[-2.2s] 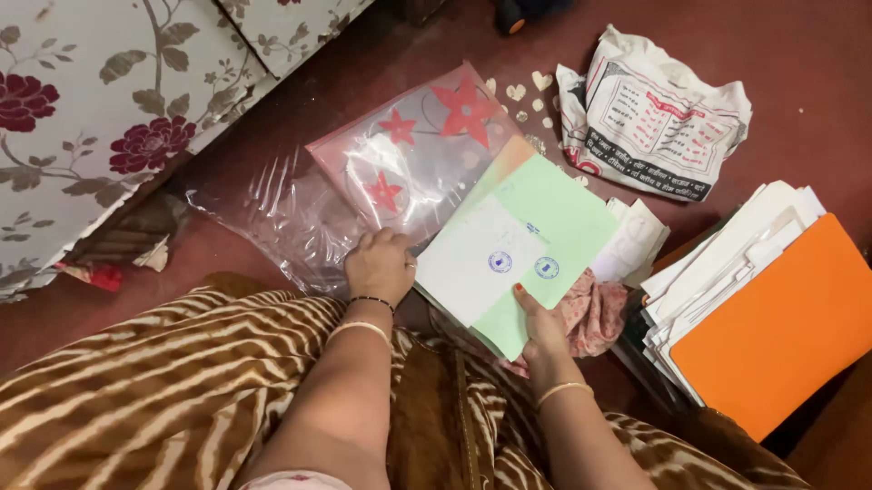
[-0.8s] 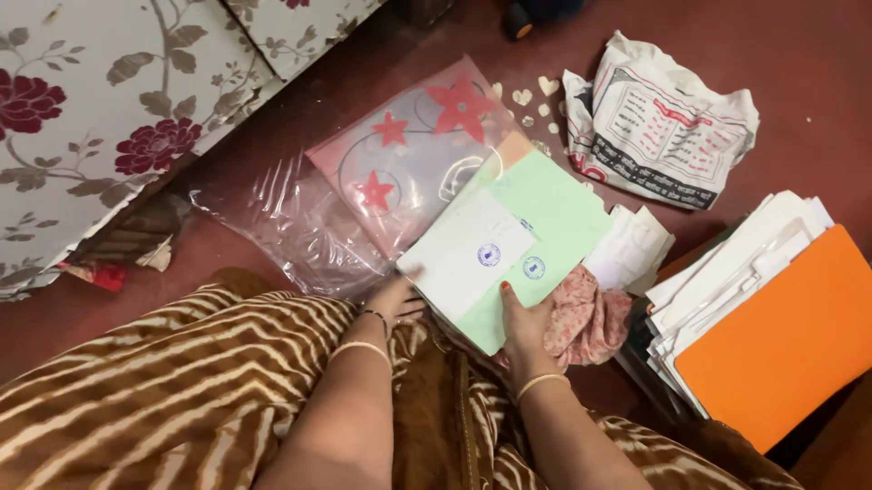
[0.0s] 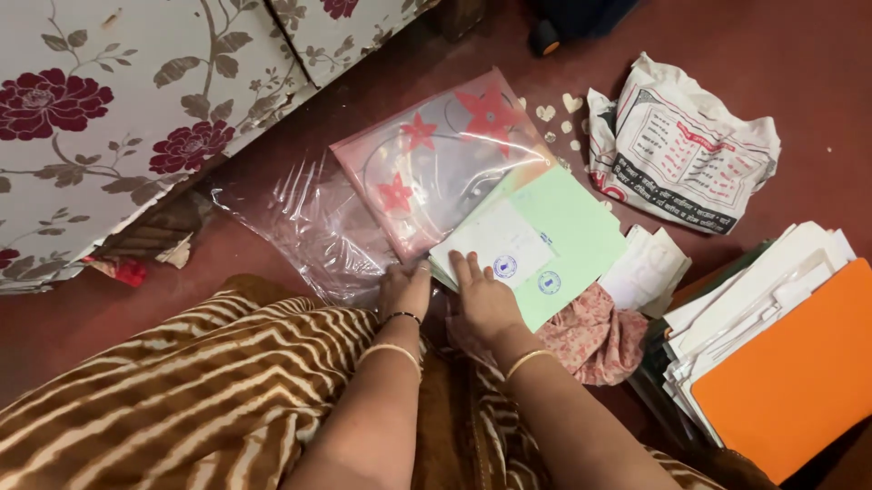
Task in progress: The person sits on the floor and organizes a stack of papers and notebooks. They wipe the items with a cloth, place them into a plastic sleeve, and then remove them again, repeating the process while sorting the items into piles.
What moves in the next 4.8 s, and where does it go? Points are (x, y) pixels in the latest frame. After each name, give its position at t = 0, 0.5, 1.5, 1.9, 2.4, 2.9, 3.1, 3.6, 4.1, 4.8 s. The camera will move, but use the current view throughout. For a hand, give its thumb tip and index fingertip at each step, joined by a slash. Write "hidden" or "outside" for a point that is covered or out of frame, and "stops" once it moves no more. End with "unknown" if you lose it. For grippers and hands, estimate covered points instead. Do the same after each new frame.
stack of green and white papers: (527, 245) (530, 236) (534, 228) (533, 235) (506, 250) (506, 248) (475, 267) (438, 269) (435, 266) (429, 255)
plastic sleeve with red flowers: (439, 163) (440, 162) (447, 151) (463, 147) (450, 153) (445, 152) (410, 176) (370, 180) (353, 184) (344, 165)
left hand: (427, 266)/(409, 271) (402, 263)/(399, 190) (438, 250)/(437, 237) (441, 250)/(442, 247) (429, 222)/(421, 225) (448, 238)/(432, 238) (412, 259)/(390, 266) (372, 275)/(311, 214) (426, 206)/(444, 174) (445, 183)/(464, 152)
right hand: (456, 317)/(458, 250) (475, 292)/(469, 251) (473, 267)/(467, 230) (448, 271)/(463, 239) (535, 285)/(567, 288) (574, 271)/(588, 277) (557, 242)/(577, 229) (503, 296)/(500, 304) (477, 307)/(480, 303) (489, 272)/(492, 278)

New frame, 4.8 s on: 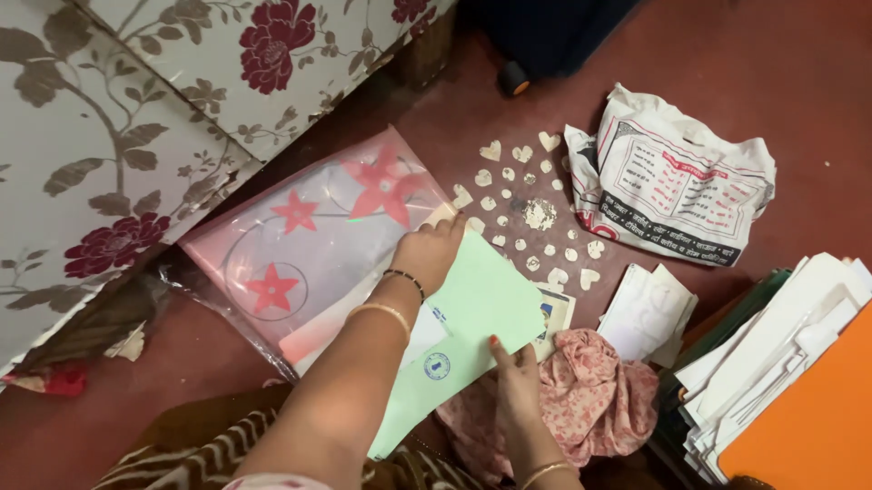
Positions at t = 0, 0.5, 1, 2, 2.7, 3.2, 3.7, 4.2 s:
stack of green and white papers: (429, 327) (426, 311) (405, 304) (381, 307) (400, 300) (393, 305) stops
plastic sleeve with red flowers: (324, 245) (331, 231) (344, 228) (334, 224) (360, 217) (356, 223) (354, 219) (345, 224)
left hand: (438, 251)/(456, 215) (461, 239)/(463, 237) (477, 245)/(482, 241) (304, 313)/(282, 308) (296, 324)/(310, 310) (304, 323)/(313, 302) (296, 315)/(326, 296) (301, 302)/(303, 284)
right hand: (497, 343)/(502, 346) (485, 337)/(487, 324) (473, 342)/(476, 330) (442, 265)/(459, 214) (362, 423)/(328, 344) (379, 395)/(335, 344) (367, 370)/(350, 330) (363, 361)/(363, 337)

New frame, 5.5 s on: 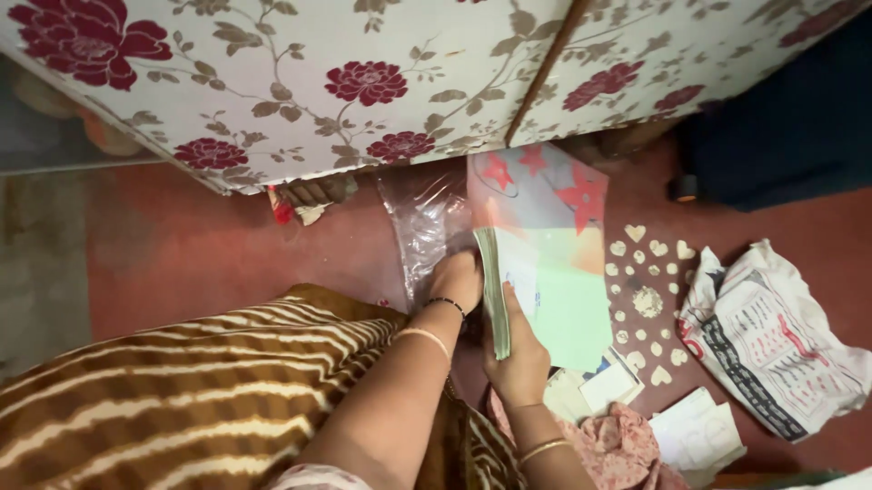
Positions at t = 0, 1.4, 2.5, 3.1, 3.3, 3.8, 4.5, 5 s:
stack of green and white papers: (542, 295) (521, 290) (524, 291) (518, 296) (527, 299) (564, 366) (601, 299) (618, 312)
plastic sleeve with red flowers: (538, 215) (517, 226) (532, 239) (525, 237) (538, 237) (587, 321) (591, 301) (626, 294)
left hand: (489, 256)/(479, 257) (529, 292)/(550, 240) (592, 311)/(595, 305) (457, 280)/(434, 256) (468, 265)/(445, 260) (499, 273)/(498, 267) (505, 190)/(518, 206) (589, 226)/(565, 207)
right hand: (485, 326)/(507, 284) (586, 327)/(594, 316) (578, 343)/(604, 334) (596, 308)/(613, 299) (612, 312)/(622, 306) (704, 385)/(672, 356) (712, 334)/(690, 332) (743, 328)/(718, 329)

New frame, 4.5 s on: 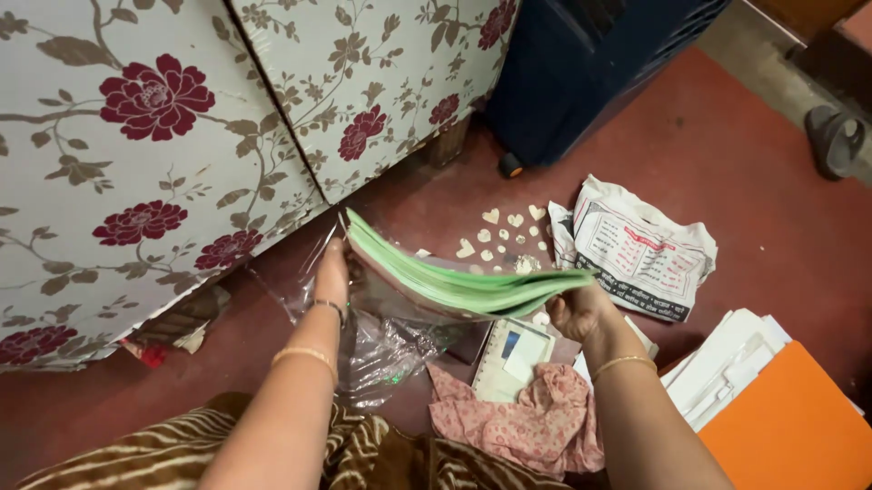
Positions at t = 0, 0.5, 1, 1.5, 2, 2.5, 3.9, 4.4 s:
stack of green and white papers: (463, 290) (465, 299) (475, 302) (485, 320) (451, 302) (451, 313) (445, 331) (449, 330)
plastic sleeve with red flowers: (456, 295) (464, 281) (471, 272) (480, 286) (452, 291) (450, 295) (449, 320) (449, 323)
left hand: (339, 242)/(361, 249) (392, 248)/(377, 239) (394, 244)/(379, 238) (426, 259)/(430, 238) (499, 329)/(526, 309) (490, 381)/(513, 326) (432, 336)/(419, 292) (409, 333)/(399, 301)
right hand: (557, 272)/(540, 279) (566, 258)/(550, 268) (572, 263)/(552, 265) (551, 297)/(543, 301) (559, 309)/(543, 300) (563, 330)/(545, 314) (508, 344)/(502, 318) (544, 366)/(547, 312)

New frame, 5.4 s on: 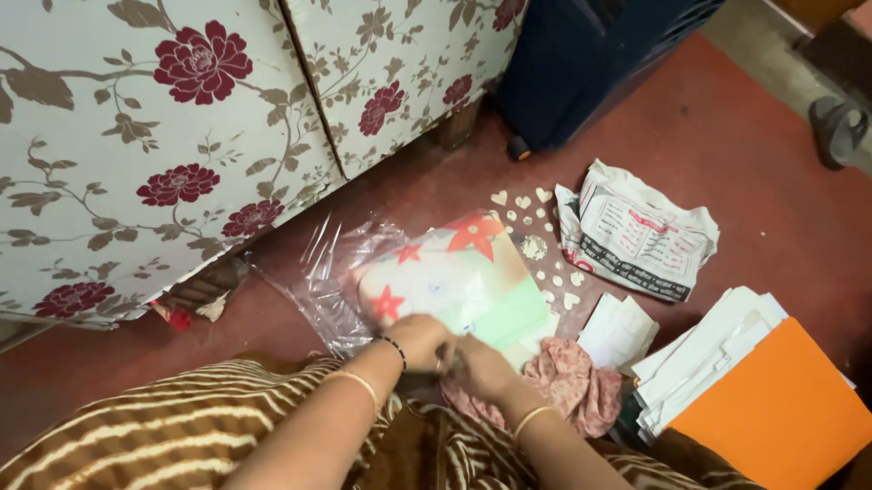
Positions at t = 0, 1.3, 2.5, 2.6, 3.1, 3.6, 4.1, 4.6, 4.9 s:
stack of green and white papers: (467, 302) (454, 306) (457, 291) (461, 282) (459, 281) (445, 297) (425, 330) (419, 325) (424, 318)
plastic sleeve with red flowers: (447, 286) (428, 276) (428, 275) (431, 273) (430, 274) (434, 272) (410, 313) (412, 304) (414, 307)
left hand: (440, 373)/(446, 366) (484, 262)/(481, 231) (488, 219)/(466, 221) (490, 224)/(473, 226) (479, 222)/(479, 201) (485, 244)/(492, 214) (457, 300)/(463, 268) (472, 331)/(491, 286) (488, 314)/(496, 286)
right hand: (454, 369)/(451, 351) (481, 249)/(468, 233) (441, 276)/(471, 242) (437, 273)/(487, 234) (442, 268)/(478, 220) (516, 272)/(494, 266) (468, 324)/(465, 320) (477, 339)/(464, 323) (462, 324)/(481, 290)

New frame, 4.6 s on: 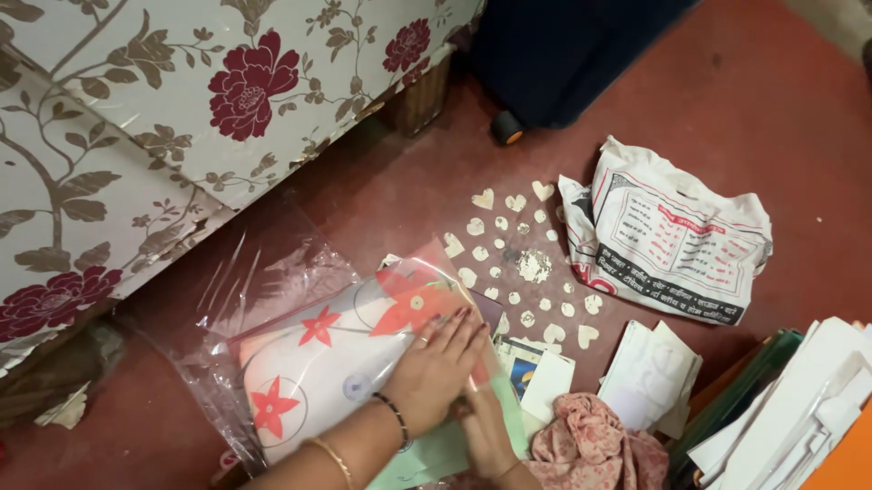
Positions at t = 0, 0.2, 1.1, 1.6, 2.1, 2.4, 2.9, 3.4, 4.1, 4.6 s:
stack of green and white papers: (384, 387) (387, 386) (402, 377) (406, 372) (411, 365) (415, 360) (410, 360) (419, 364) (465, 374) (438, 361)
plastic sleeve with red flowers: (368, 365) (373, 364) (391, 360) (394, 360) (414, 348) (410, 350) (407, 347) (414, 341) (453, 352) (429, 348)
left hand: (459, 398)/(483, 328) (481, 366)/(489, 324) (519, 361)/(523, 328) (533, 367)/(526, 339) (532, 380)/(540, 343) (490, 379)/(506, 340) (331, 396)/(354, 336) (302, 355)/(304, 322) (307, 285)/(305, 277) (315, 293)/(333, 283)
right hand: (467, 403)/(449, 374) (443, 389)/(468, 335) (435, 428)/(449, 390) unknown

